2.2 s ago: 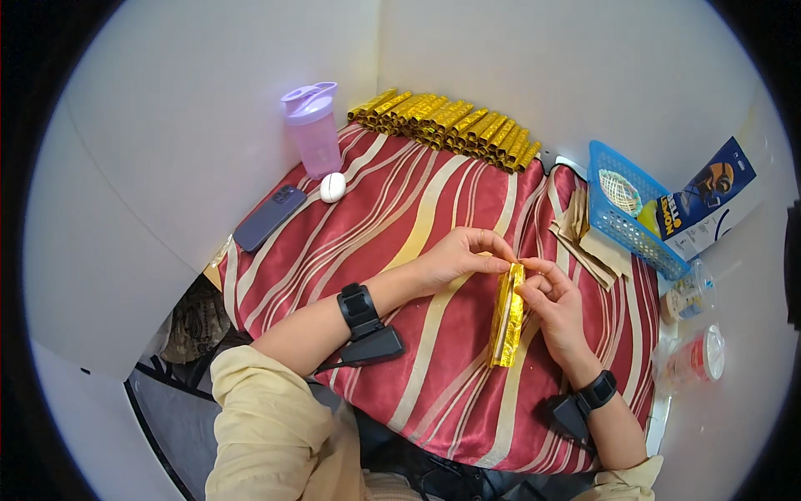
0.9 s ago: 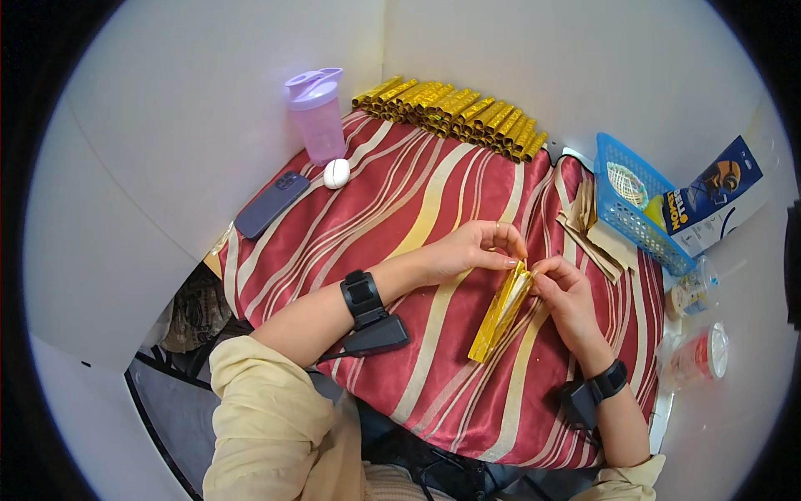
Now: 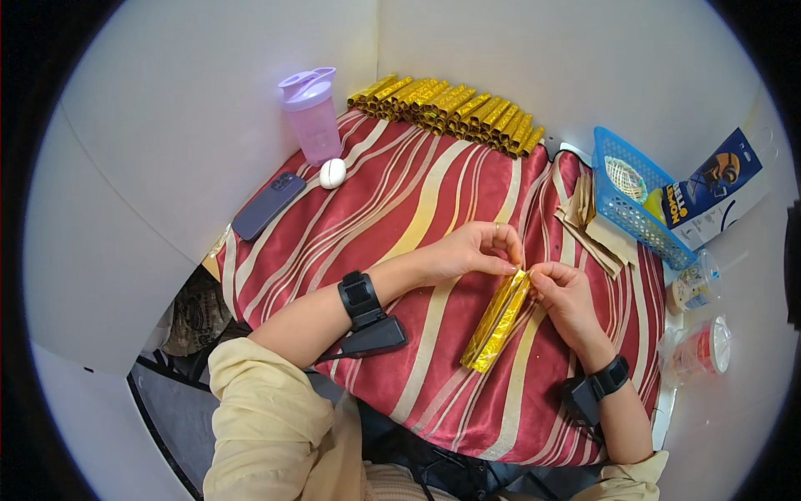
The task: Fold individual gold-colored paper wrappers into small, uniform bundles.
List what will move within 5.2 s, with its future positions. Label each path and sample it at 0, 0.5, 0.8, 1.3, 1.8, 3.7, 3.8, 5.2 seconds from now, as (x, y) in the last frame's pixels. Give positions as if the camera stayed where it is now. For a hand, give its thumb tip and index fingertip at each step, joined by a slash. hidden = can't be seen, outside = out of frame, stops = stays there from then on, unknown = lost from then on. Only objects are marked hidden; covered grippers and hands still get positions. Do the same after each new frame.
gold foil paper wrapper: (497, 322) (489, 320) (480, 317) (522, 239) (539, 228) (533, 236) (533, 235) (495, 238)
left hand: (513, 275)/(517, 263) (515, 276)/(517, 263) (514, 279)/(512, 266) (478, 194)/(478, 190) (502, 227)/(499, 207) (500, 223)/(494, 230) (499, 223)/(494, 229) (471, 195)/(474, 198)
right hand: (533, 273)/(524, 273) (527, 276)/(520, 276) (522, 281)/(515, 280) (568, 248)/(560, 249) (581, 243)/(573, 243) (578, 249)/(565, 247) (577, 249)/(565, 247) (533, 273)/(523, 275)

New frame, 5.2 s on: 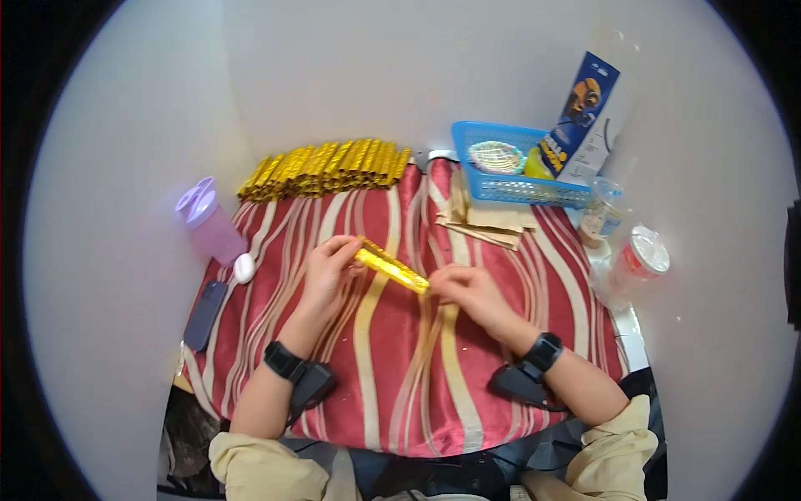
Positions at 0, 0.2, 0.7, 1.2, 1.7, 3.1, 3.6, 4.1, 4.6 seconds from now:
gold foil paper wrapper: (392, 268) (410, 310) (432, 331) (424, 339) (429, 345) (423, 343) stops
left hand: (358, 242)/(362, 242) (395, 267)/(399, 271) (416, 295)/(423, 288) (417, 293)/(421, 290) (424, 296)/(429, 295) stops
right hand: (436, 282)/(430, 288) (456, 255)/(446, 258) (436, 287)/(428, 281) (438, 293)/(433, 289) (442, 296)/(440, 291) (446, 301)/(443, 299) stops

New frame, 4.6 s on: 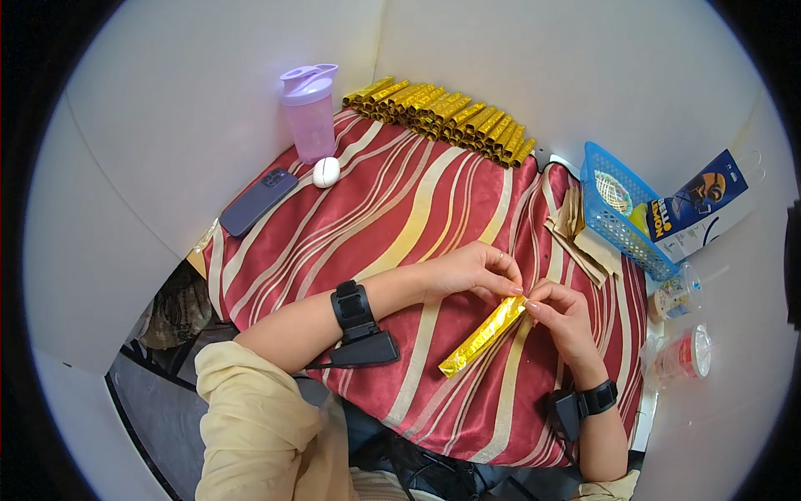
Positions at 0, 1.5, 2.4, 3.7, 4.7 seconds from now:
gold foil paper wrapper: (483, 337) (475, 328) (479, 331) (522, 266) (382, 87)
left hand: (520, 292)/(517, 295) (519, 290)/(518, 292) (520, 289)/(519, 292) (509, 267)/(524, 256) (380, 91)/(381, 87)
right hand: (526, 305)/(523, 306) (525, 309)/(520, 307) (525, 304)/(522, 299) (551, 270)/(550, 260) (512, 274)/(504, 268)

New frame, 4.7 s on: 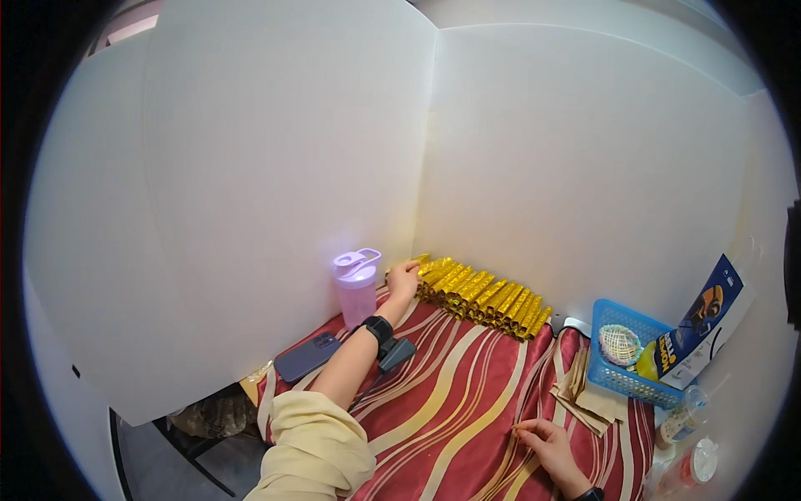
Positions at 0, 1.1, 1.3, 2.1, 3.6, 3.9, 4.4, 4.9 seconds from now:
red drink cup in plastic bag: (690, 470) (690, 470) (690, 470) (690, 470) outside outside outside outside
left hand: (417, 266)/(419, 261) outside outside (498, 361)/(508, 357) (569, 390)/(574, 388) (579, 389)/(578, 383) (573, 401)/(571, 398) (571, 401)/(571, 398)
right hand: (520, 432)/(514, 427) (559, 406)/(580, 388) (557, 408)/(579, 387) (699, 452)/(713, 451) outside outside outside outside

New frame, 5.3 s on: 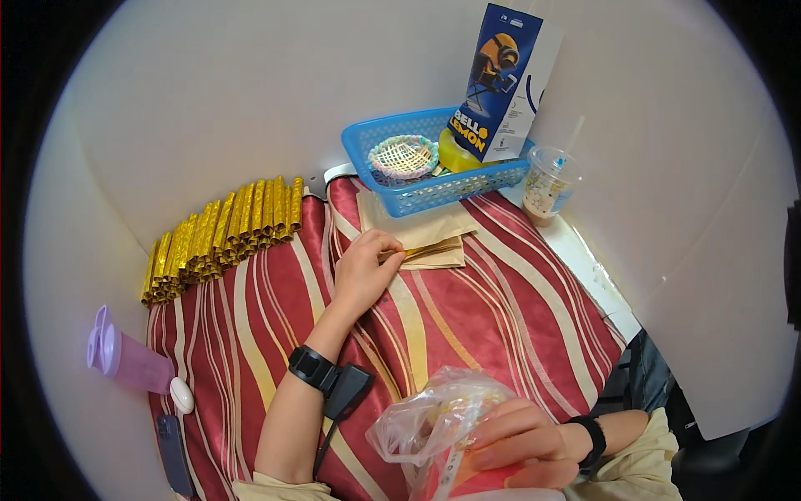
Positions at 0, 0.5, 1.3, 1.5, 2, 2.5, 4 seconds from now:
red drink cup in plastic bag: (468, 458) (469, 454) (593, 224) stops
gold foil wrapper with tan backing: (422, 244) (424, 245) (423, 243) (421, 243) (421, 222) (470, 303) (428, 311)
left hand: (400, 254)/(397, 251) (398, 256)/(395, 252) (403, 255)/(400, 249) (401, 253)/(398, 249) (397, 244)/(392, 242) (438, 347)/(437, 342) (407, 347)/(407, 316)
right hand: (507, 485)/(505, 478) (500, 463)/(489, 455) (587, 221)/(627, 210) (624, 215)/(654, 196) (422, 270)/(418, 249) (435, 280)/(425, 237) (473, 318)/(474, 303)

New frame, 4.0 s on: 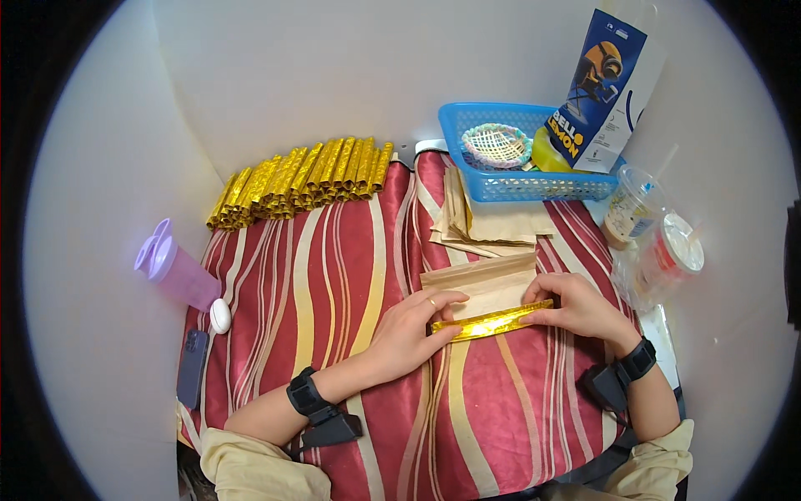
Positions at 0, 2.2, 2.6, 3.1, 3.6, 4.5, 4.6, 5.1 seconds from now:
gold foil wrapper with tan backing: (486, 301) (493, 324) (497, 323) (493, 314) (492, 313) (490, 315) (495, 309) (493, 321)
left hand: (454, 330)/(464, 300) (453, 336)/(470, 315) (480, 375)/(478, 334) (474, 358)/(458, 354) (468, 355)/(495, 339) (467, 361)/(495, 344) (461, 352)/(486, 336) (465, 340)/(469, 307)
right hand: (526, 321)/(532, 306) (500, 349)/(498, 294) (513, 382)/(500, 300) (517, 346)/(512, 307) (520, 318)/(513, 288) unknown

